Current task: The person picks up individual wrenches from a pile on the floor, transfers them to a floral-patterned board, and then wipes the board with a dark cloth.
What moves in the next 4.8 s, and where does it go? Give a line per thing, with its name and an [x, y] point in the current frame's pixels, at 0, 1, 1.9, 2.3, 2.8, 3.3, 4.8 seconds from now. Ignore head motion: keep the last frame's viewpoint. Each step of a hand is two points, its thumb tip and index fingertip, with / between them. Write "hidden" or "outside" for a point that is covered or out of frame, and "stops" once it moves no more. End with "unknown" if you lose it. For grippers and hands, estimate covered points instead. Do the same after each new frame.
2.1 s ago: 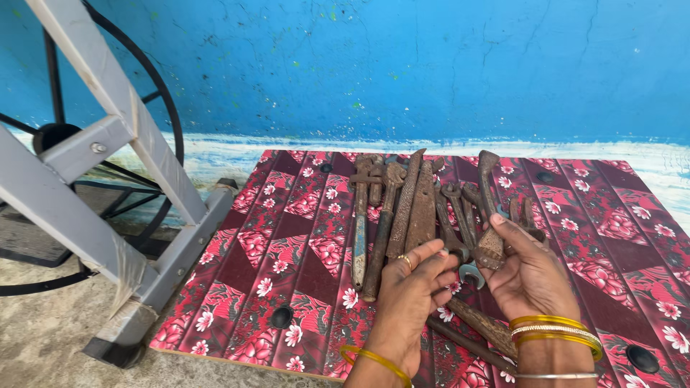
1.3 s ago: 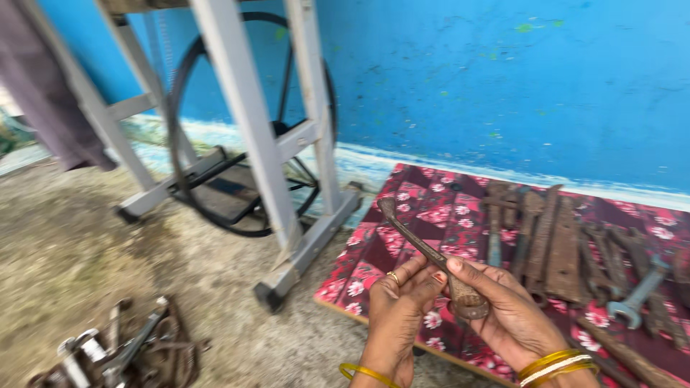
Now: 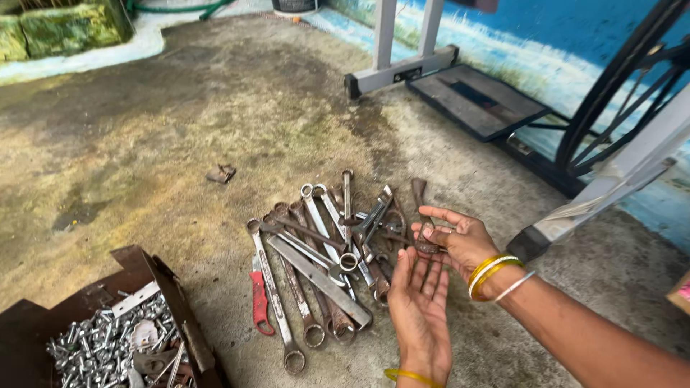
rusty offset ring wrench: [423, 216] [401, 218] stops
flat tapered rusty blade: outside outside outside outside outside outside [438, 262]
left hand: [399, 255]/[416, 245] [520, 282]/[519, 267] outside outside outside outside [452, 290]/[437, 271]
right hand: [424, 228]/[419, 210] [651, 294]/[611, 276] outside outside outside outside [470, 304]/[465, 294]

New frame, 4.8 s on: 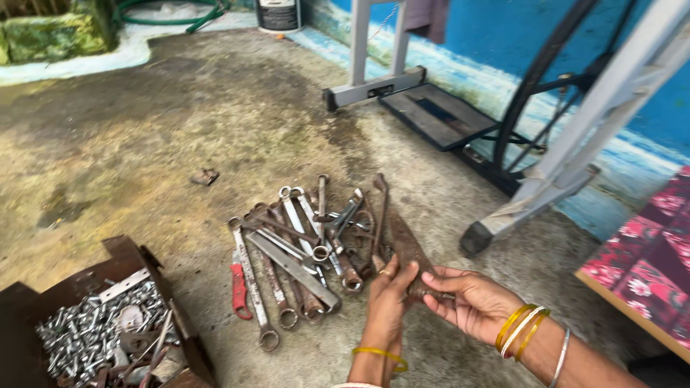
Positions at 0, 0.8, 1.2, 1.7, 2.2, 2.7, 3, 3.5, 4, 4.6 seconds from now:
flat tapered rusty blade: [409, 251] [400, 232] stops
long rusty rasp file: outside outside outside outside outside outside outside outside outside [462, 238]
left hand: [412, 263]/[403, 253] [378, 255]/[389, 259] [442, 257]/[440, 247] outside outside outside outside outside outside [487, 264]/[459, 242]
right hand: [428, 277]/[426, 271] [416, 240]/[409, 229] [498, 240]/[479, 229] outside outside outside outside outside outside [552, 311]/[513, 290]

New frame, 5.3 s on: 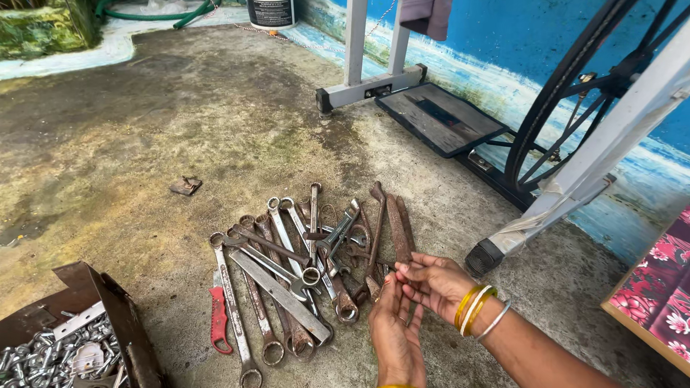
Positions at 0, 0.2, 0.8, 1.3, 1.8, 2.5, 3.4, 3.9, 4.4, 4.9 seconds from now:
thin dark metal rod: outside outside outside outside outside outside outside [471, 269] [433, 268] [406, 267]
left hand: [384, 279]/[403, 271] [378, 284]/[403, 284] [409, 273]/[412, 256] outside outside outside outside [455, 300]/[440, 274] [354, 282]/[375, 271] [365, 279]/[372, 259]
right hand: [407, 268]/[412, 254] [396, 287]/[395, 276] [541, 260]/[476, 216] outside outside outside outside [500, 282]/[486, 285] [411, 262]/[408, 246] [468, 253]/[452, 237]

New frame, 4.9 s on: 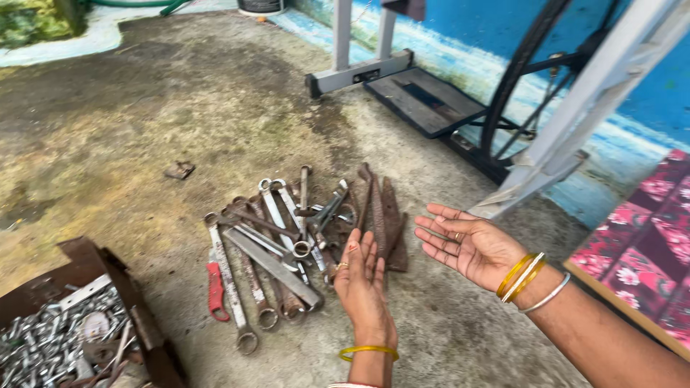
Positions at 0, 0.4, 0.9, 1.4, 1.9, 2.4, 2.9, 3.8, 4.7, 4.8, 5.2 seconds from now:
thick rusty chisel: hidden hidden hidden outside outside [688, 320] [413, 266] [341, 233] stops
left hand: [351, 246]/[357, 230] [540, 226]/[528, 208] outside outside outside outside [404, 241]/[410, 237] [302, 259]/[330, 249] [676, 259]/[665, 244] outside outside
right hand: [441, 220]/[428, 208] [633, 239]/[605, 224] outside outside outside outside [432, 284]/[425, 282] [379, 234]/[369, 214] outside outside outside

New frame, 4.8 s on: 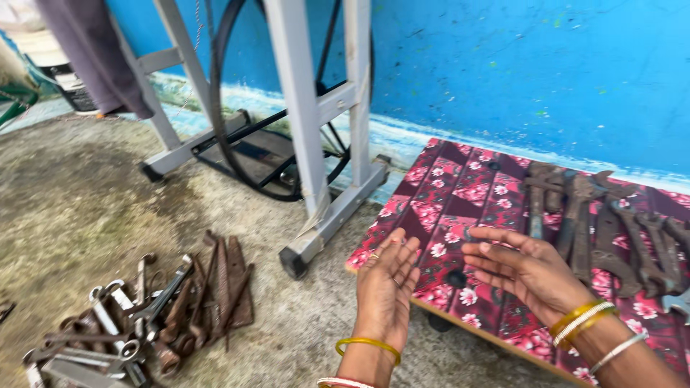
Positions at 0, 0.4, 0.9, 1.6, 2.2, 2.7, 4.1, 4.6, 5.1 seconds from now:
rusty tool with tubular handle: [567, 226] [567, 226] [567, 226] [597, 245] [471, 260] [296, 297] [208, 276] stops
left hand: [393, 242]/[402, 231] [551, 247]/[545, 240] [563, 287]/[560, 275] [638, 276]/[602, 281] [477, 242]/[476, 259] [267, 296]/[273, 293] [124, 324]/[178, 302] [274, 254]/[309, 249] [508, 254]/[510, 248]
right hand: [488, 245]/[474, 235] [619, 250]/[605, 239] [611, 254]/[600, 244] [621, 248]/[597, 237] [494, 265]/[469, 252] [269, 335]/[260, 333] [211, 261]/[210, 266] [386, 239]/[371, 237] [617, 255]/[597, 244]

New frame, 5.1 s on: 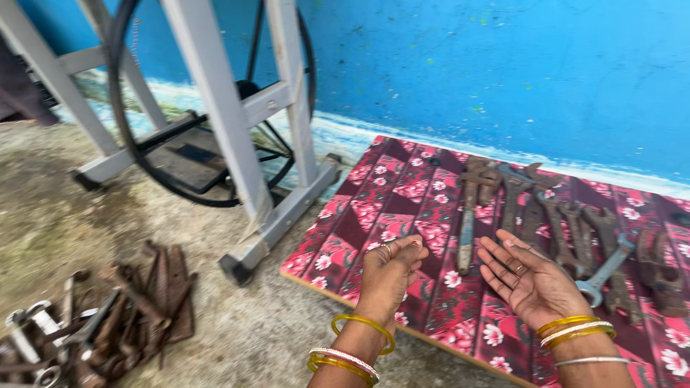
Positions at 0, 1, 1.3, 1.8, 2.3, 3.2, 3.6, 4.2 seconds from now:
dark adjustable wrench: [509, 213] [503, 230] [518, 210] [422, 232] [220, 298] [79, 304] [67, 321] [67, 321]
left hand: [414, 250]/[420, 243] [520, 258]/[513, 254] [527, 257]/[503, 242] [406, 238]/[407, 235] [154, 330]/[170, 308] outside/[8, 368] outside [38, 327]/[68, 304]
right hand: [512, 244]/[499, 234] [524, 236]/[512, 226] [528, 242]/[527, 210] [432, 272]/[417, 237] [146, 372]/[150, 335] [15, 326]/[24, 323] [24, 332]/[30, 326] [154, 261]/[158, 253]

